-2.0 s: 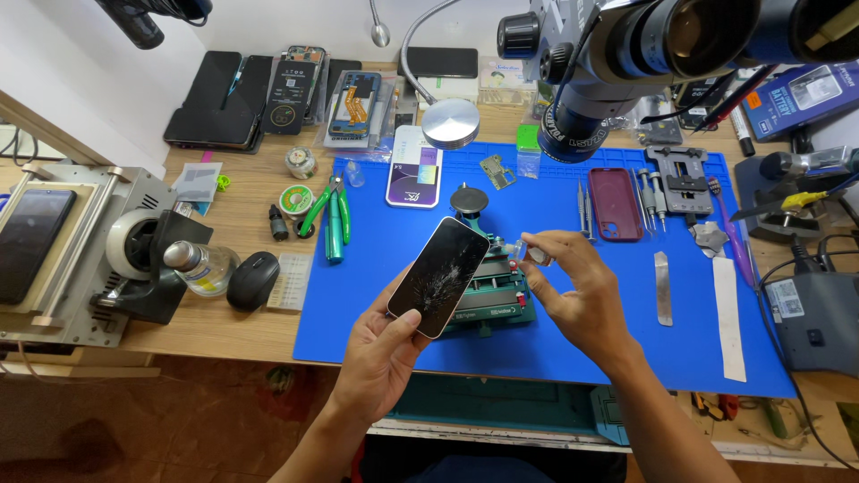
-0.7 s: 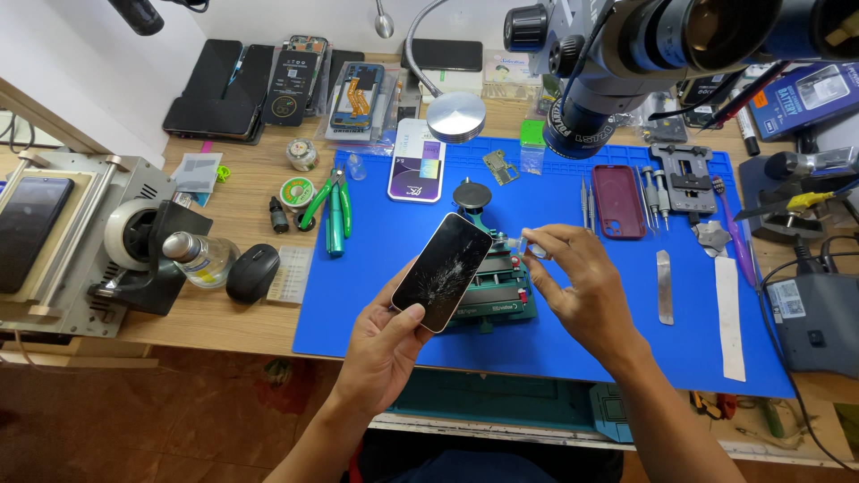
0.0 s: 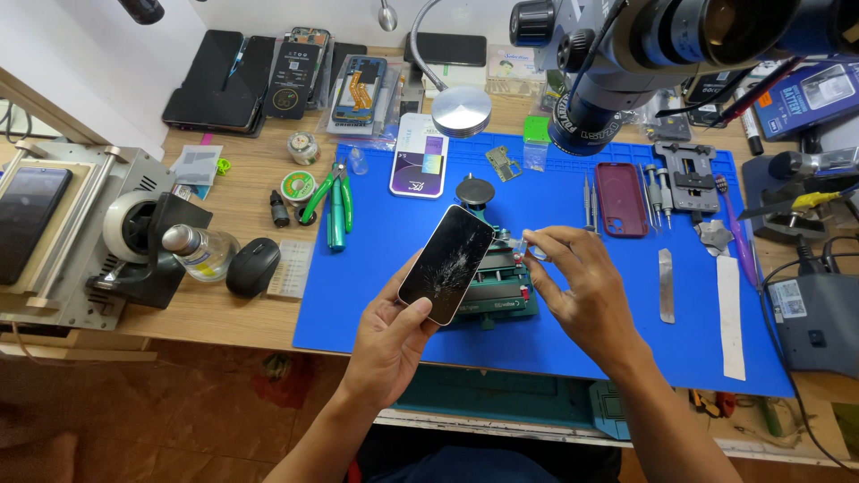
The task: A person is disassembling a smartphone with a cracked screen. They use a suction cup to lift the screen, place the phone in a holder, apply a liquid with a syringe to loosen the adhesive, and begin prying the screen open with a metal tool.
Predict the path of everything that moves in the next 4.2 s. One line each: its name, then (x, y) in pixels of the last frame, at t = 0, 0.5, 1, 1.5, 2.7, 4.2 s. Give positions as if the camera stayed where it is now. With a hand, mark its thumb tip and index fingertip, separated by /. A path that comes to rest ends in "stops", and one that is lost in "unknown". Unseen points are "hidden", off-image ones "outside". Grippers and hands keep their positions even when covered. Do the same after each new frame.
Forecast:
small clear needle-tip bottle: (533, 250) (532, 253) (532, 252) (527, 256) (524, 262) (521, 264)
right hand: (528, 263)/(526, 233) (524, 267)/(524, 236) (523, 268)/(523, 236) (519, 272)/(518, 238) (516, 276)/(514, 247) (514, 278)/(512, 249)

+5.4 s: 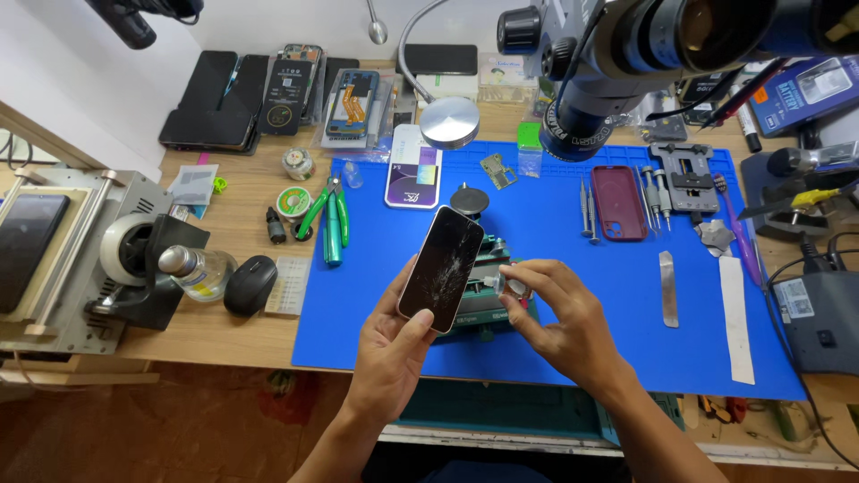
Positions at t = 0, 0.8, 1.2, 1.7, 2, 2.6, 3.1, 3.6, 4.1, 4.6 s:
smartphone with cracked screen: (440, 270) (442, 271) (442, 273) (438, 266) (439, 267) (438, 266) (438, 265) (432, 262) (408, 273) (397, 277)
small clear needle-tip bottle: (511, 286) (521, 274) (533, 257) (509, 307) (505, 306) (504, 307) (503, 308) (493, 325) (507, 326) (495, 326)
left hand: (428, 311)/(419, 257) (429, 316)/(418, 260) (428, 317)/(419, 261) (426, 311)/(412, 257) (429, 313)/(414, 257) (429, 312)/(415, 256) (430, 310)/(415, 257) (426, 309)/(407, 255) (423, 310)/(402, 244) (361, 280)/(395, 238)
right hand: (504, 300)/(502, 270) (513, 287)/(512, 259) (523, 269)/(527, 241) (502, 322)/(500, 292) (497, 320)/(497, 292) (496, 321)/(496, 291) (495, 321)/(495, 292) (485, 339)/(484, 311) (498, 341)/(499, 308) (488, 341)/(489, 309)

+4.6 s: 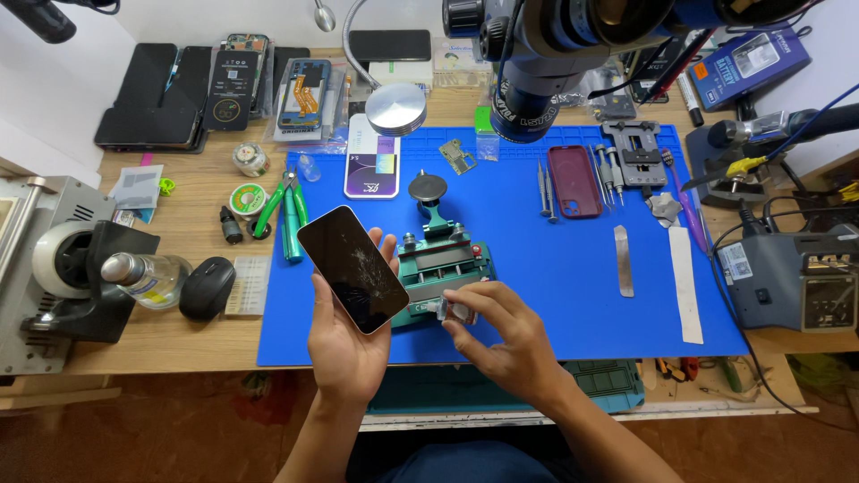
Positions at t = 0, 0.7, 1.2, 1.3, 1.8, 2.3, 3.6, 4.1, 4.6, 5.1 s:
small clear needle-tip bottle: (455, 310) (456, 309) (458, 306) (456, 306) (457, 304) (457, 306) (443, 327) (436, 336) (438, 325) (432, 334)
left hand: (315, 274)/(349, 229) (316, 280)/(324, 235) (316, 283)/(329, 234) (318, 283)/(330, 233) (324, 283)/(332, 233) (324, 286)/(323, 245) (322, 286)/(327, 239) (320, 292)/(318, 248) (317, 294)/(319, 248) (322, 288)/(324, 245)
right hand: (449, 325)/(447, 293) (446, 317)/(444, 290) (450, 321)/(451, 292) (448, 320)/(449, 290) (449, 320)/(449, 288) (451, 313)/(448, 288) (437, 342)/(435, 311) (428, 350)/(426, 318) (433, 339)/(429, 309) (427, 349)/(427, 318)

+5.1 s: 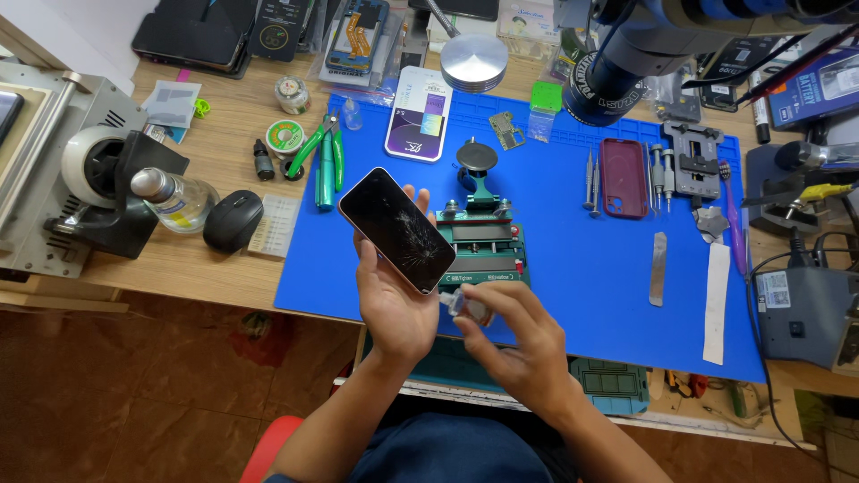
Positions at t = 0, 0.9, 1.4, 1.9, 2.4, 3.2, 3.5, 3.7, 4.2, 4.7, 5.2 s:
smartphone with cracked screen: (397, 229) (463, 238) (451, 233) (450, 234) (448, 234) (439, 232) (444, 236) stops
small clear needle-tip bottle: (470, 307) (551, 247) (559, 261) (558, 256) (553, 256) (552, 262) (546, 257) (543, 253) (542, 252) (546, 249) (551, 248)
left hand: (367, 240)/(372, 197) (424, 248)/(420, 229) (421, 251)/(424, 213) (422, 254)/(423, 212) (423, 253)/(424, 210) (414, 254)/(421, 227) (418, 254)/(422, 236) (421, 256)/(425, 234) stops
right hand: (461, 322)/(467, 290) (562, 243)/(534, 219) (541, 264)/(553, 236) (541, 261)/(550, 233) (535, 261)/(545, 233) (537, 270)/(552, 240) (532, 264)/(545, 233) (528, 262)/(543, 231) (524, 262)/(540, 230) (530, 258)/(543, 228) (532, 253)/(545, 225)

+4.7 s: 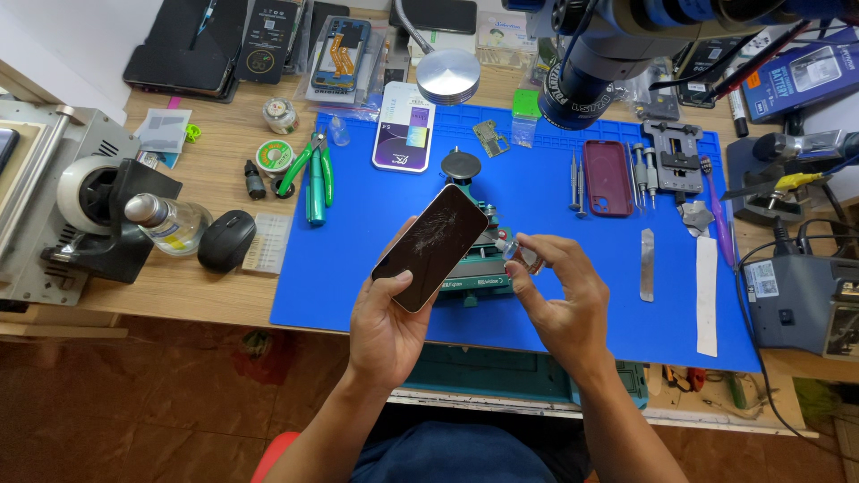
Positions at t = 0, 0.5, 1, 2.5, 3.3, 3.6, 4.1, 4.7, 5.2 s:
smartphone with cracked screen: (429, 248) (430, 248) (426, 245) (384, 245) (410, 252) (436, 276) (467, 282) (473, 269) (464, 253)
small clear needle-tip bottle: (523, 252) (528, 251) (497, 276) (576, 137) (558, 129) stops
left hand: (409, 267)/(410, 239) (411, 267)/(412, 239) (410, 269)/(411, 239) (349, 251)/(381, 222) (389, 268)/(384, 215) (457, 303)/(401, 223) (427, 286)/(408, 227) (431, 304)/(417, 238) (436, 289)/(407, 221)
right hand: (512, 262)/(523, 232) (514, 256)/(525, 228) (483, 286)/(492, 256) (556, 143)/(573, 128) (485, 307)/(493, 242) (454, 328)/(477, 247) (482, 320)/(498, 255) (496, 299)/(495, 235) (490, 278)/(505, 228)

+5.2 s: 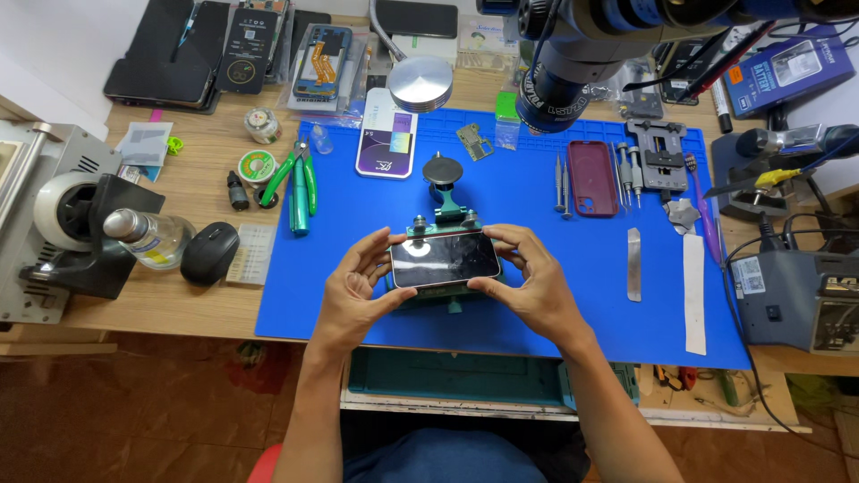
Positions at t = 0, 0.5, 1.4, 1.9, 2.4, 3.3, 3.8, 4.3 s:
left hand: (418, 295)/(387, 228) (415, 293)/(390, 227) (358, 242)/(361, 231) (384, 271)/(366, 223) (412, 293)/(394, 230) (413, 295)/(395, 223) stops
right hand: (472, 283)/(485, 232) (483, 270)/(490, 229) (500, 288)/(494, 310) (459, 296)/(434, 325) (441, 309)/(453, 328) (450, 299)/(441, 323) (460, 292)/(438, 332) (440, 302)/(447, 328)

